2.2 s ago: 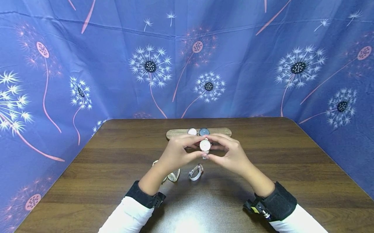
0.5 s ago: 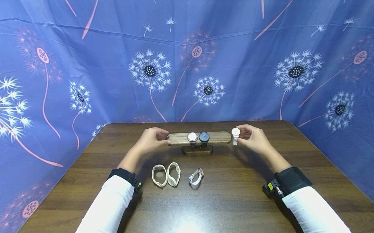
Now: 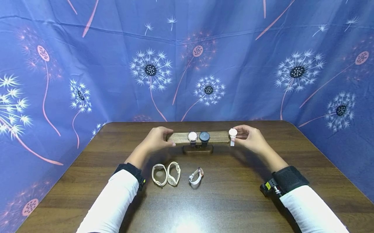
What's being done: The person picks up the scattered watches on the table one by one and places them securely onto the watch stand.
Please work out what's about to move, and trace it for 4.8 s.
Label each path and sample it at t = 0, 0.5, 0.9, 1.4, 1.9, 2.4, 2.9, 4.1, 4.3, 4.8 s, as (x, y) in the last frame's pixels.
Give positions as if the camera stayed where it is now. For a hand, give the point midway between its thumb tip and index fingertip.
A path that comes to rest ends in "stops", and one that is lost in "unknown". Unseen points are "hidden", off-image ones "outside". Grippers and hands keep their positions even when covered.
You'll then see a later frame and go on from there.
white-strap watch with round gold-rimmed face: (233, 134) (231, 135) (230, 136) (230, 136) (229, 137) (229, 137) (229, 137) (226, 136) stops
right hand: (236, 135) (236, 137) (234, 138) (232, 138) (233, 138) (232, 138) (231, 138) (229, 138) stops

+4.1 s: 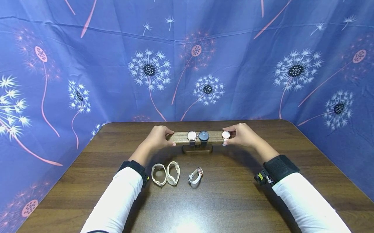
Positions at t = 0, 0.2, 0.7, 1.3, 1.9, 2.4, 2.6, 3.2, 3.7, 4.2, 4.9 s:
white-strap watch with round gold-rimmed face: (226, 135) (225, 135) (224, 136) (222, 135) (217, 136) (213, 136) stops
left hand: (177, 139) (177, 139) (178, 138) (178, 139) (177, 138) (178, 138) (178, 138) (177, 139) (175, 138) (175, 147) (175, 148)
right hand: (228, 137) (227, 138) (226, 138) (224, 137) (218, 138) (215, 138) (214, 138) (214, 137) (214, 143) (211, 162) (203, 175)

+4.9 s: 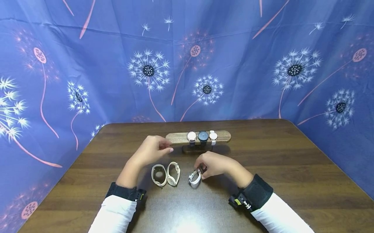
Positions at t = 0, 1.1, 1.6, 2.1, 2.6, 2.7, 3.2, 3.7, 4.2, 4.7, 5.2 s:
rose-gold watch with pale strap: (195, 177) (194, 164) (200, 157) (199, 152) (198, 142) (199, 142) (210, 134) (237, 126) (233, 131) (230, 134) (227, 134)
left hand: (174, 148) (194, 158) (202, 162) (201, 160) (201, 154) (202, 154) (197, 148) (175, 138) (173, 137) (177, 139) (177, 139)
right hand: (203, 175) (204, 163) (204, 153) (203, 146) (200, 145) (200, 144) (213, 135) (241, 126) (237, 132) (234, 135) (230, 136)

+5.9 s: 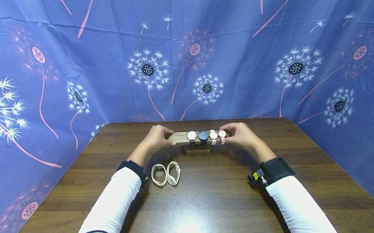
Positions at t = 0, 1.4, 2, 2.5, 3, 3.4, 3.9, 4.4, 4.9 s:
cream watch with angular face: (159, 175) (159, 175) (159, 175) (159, 175) (156, 175) (157, 165) (188, 151) (194, 149) (192, 139)
left hand: (177, 138) (177, 136) (166, 150) (157, 168) (155, 167) (157, 156) (184, 141) (191, 139) (200, 138)
right hand: (225, 136) (226, 131) (219, 141) (214, 161) (213, 164) (212, 162) (204, 149) (202, 150) (203, 146)

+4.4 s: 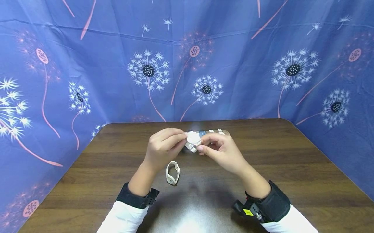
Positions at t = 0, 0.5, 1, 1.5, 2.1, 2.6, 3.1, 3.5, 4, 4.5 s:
cream watch with angular face: (193, 140) (193, 134) (192, 135) (164, 122) (159, 134) (166, 138) (167, 138) (170, 137) (173, 137) (175, 137)
left hand: (190, 137) (199, 136) (197, 137) (168, 123) (163, 135) (169, 139) (171, 139) (174, 138) (177, 139) (179, 138)
right hand: (201, 148) (202, 144) (201, 145) (235, 117) (238, 127) (231, 133) stops

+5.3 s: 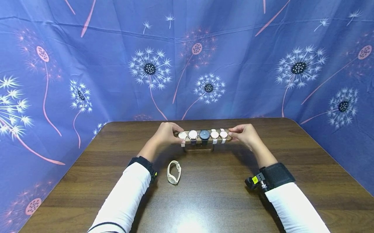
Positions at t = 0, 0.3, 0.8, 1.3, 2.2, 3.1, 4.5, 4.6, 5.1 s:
cream watch with angular face: (174, 173) (174, 173) (174, 173) (174, 173) (174, 173) (174, 173) (188, 134) (190, 133) (192, 134)
left hand: (187, 138) (188, 138) (186, 137) (177, 141) (168, 150) (170, 173) (186, 142) (188, 141) (192, 142)
right hand: (233, 133) (233, 133) (233, 133) (229, 130) (183, 163) (192, 157) (197, 136) stops

